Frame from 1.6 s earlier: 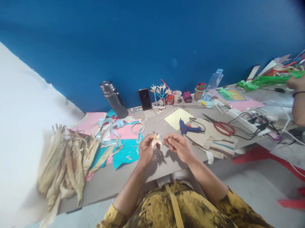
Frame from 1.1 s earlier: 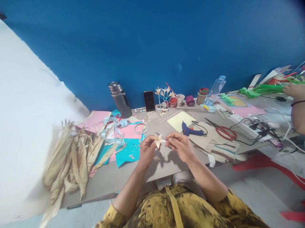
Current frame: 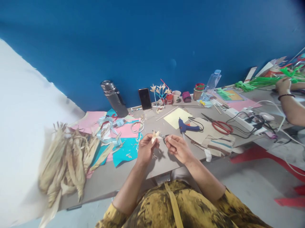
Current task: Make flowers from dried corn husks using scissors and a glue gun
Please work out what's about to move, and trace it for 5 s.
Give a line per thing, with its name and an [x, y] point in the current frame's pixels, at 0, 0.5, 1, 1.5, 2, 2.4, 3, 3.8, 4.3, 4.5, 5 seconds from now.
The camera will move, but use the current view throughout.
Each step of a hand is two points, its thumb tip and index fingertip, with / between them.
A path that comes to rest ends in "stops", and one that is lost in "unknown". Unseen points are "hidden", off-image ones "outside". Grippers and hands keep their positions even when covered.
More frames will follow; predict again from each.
small cream corn husk flower: [156, 137] [157, 137] [156, 135] [150, 124] [150, 126] [155, 127] [159, 130] [158, 132] [153, 134] [153, 135] [161, 140]
left hand: [156, 138]/[155, 140] [156, 138]/[155, 139] [157, 139]/[154, 141] [150, 126]/[150, 129] [150, 128]/[150, 129] [152, 129]/[151, 129] [157, 134]/[156, 132] [154, 134]/[154, 138] [154, 134]/[153, 140] [156, 135]/[153, 139] [158, 139]/[157, 143]
right hand: [168, 138]/[167, 142] [169, 139]/[170, 144] [165, 142]/[165, 143] [162, 138]/[164, 149] [158, 143]/[158, 145] [159, 141]/[160, 143] [162, 129]/[162, 135] [160, 138]/[161, 137] [161, 138]/[162, 140] [162, 138]/[163, 134] [164, 131]/[162, 133]

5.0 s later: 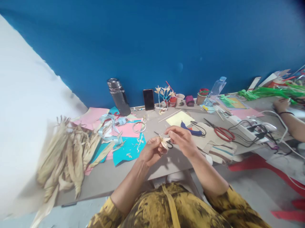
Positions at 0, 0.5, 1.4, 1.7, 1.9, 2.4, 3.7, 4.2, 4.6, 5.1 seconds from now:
small cream corn husk flower: [164, 142] [166, 144] [165, 143] [165, 140] [169, 139] [170, 138] [159, 136] [176, 126] [167, 123] [163, 124]
left hand: [161, 141]/[159, 145] [162, 142]/[161, 145] [161, 141]/[161, 145] [161, 140]/[163, 140] [150, 145]/[146, 148] [123, 151]/[125, 150] [158, 141]/[156, 142] [108, 147]/[101, 160] unknown
right hand: [169, 133]/[166, 136] [163, 138]/[164, 141] [166, 138]/[168, 144] [169, 136]/[171, 143] [171, 134]/[173, 141] [171, 136]/[172, 139] [165, 139]/[163, 136] [181, 127]/[179, 129] [172, 126]/[170, 126] [169, 126]/[168, 128]

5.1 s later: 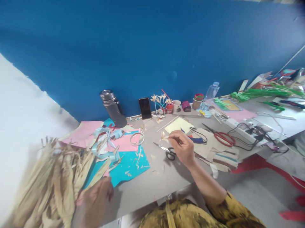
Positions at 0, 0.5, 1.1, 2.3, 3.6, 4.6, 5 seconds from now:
small cream corn husk flower: [164, 136] [156, 141] [143, 130] [150, 127] [173, 142] [174, 140] [162, 136]
left hand: [109, 178]/[109, 196] [154, 145]/[156, 148] [146, 136]/[146, 139] [156, 132]/[155, 133] [170, 145]/[171, 146] [170, 145]/[171, 149] [166, 143]/[165, 145]
right hand: [170, 138]/[169, 140] [163, 140]/[162, 141] [163, 152]/[162, 153] [164, 180]/[163, 186] [178, 143]/[178, 144] [179, 145]/[179, 140] [177, 149]/[175, 152]

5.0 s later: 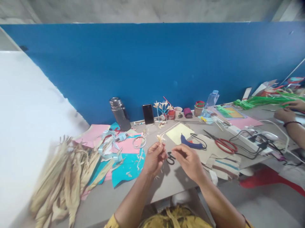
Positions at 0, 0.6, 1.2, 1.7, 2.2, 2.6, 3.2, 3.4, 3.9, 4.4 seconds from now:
small cream corn husk flower: [161, 138] [161, 143] [169, 146] [174, 150] [174, 149] [174, 150] [173, 148] [170, 150] [161, 148] [158, 148]
left hand: [164, 144]/[163, 147] [165, 147]/[165, 150] [169, 151]/[168, 155] [170, 154]/[172, 156] [169, 155]/[168, 150] [170, 155]/[169, 150] [160, 157]/[161, 160] [158, 162]/[159, 164] [139, 164]/[138, 172] [138, 142]/[136, 147]
right hand: [174, 151]/[172, 153] [171, 151]/[169, 153] [177, 146]/[176, 148] [178, 152]/[176, 150] [178, 152]/[176, 151] [178, 152]/[176, 152] [176, 149]/[175, 150] [174, 150]/[172, 152] [165, 145]/[163, 148] [162, 147]/[160, 150]

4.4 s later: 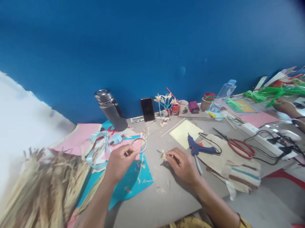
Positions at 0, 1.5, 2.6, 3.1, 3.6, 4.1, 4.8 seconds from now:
small cream corn husk flower: [164, 156] [159, 157] [149, 151] [141, 145] [141, 144] [147, 156] [141, 151]
left hand: [137, 150]/[135, 157] [155, 163]/[154, 169] [150, 156]/[149, 163] [143, 151]/[142, 156] [144, 153]/[143, 155] [144, 160]/[146, 163] [144, 158]/[142, 164]
right hand: [169, 156]/[166, 159] [174, 130]/[174, 133] [170, 116]/[171, 118] [164, 123]/[170, 125] [147, 148]/[153, 152] [152, 155]/[158, 159] [154, 158]/[160, 159]

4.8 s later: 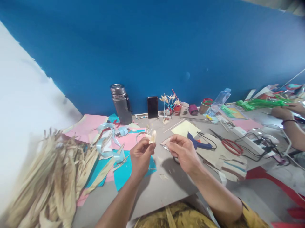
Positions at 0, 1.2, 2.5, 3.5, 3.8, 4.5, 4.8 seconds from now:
small cream corn husk flower: [152, 137] [159, 143] [167, 154] [169, 157] [170, 159] [171, 157] [171, 155]
left hand: [156, 143]/[153, 149] [162, 148]/[158, 152] [167, 154]/[168, 156] [171, 157]/[170, 164] stops
right hand: [165, 143]/[168, 145] [167, 150]/[165, 150] [171, 147]/[171, 144] [173, 155]/[172, 148] [173, 157]/[172, 150] [173, 161]/[172, 147] [173, 159]/[173, 146]

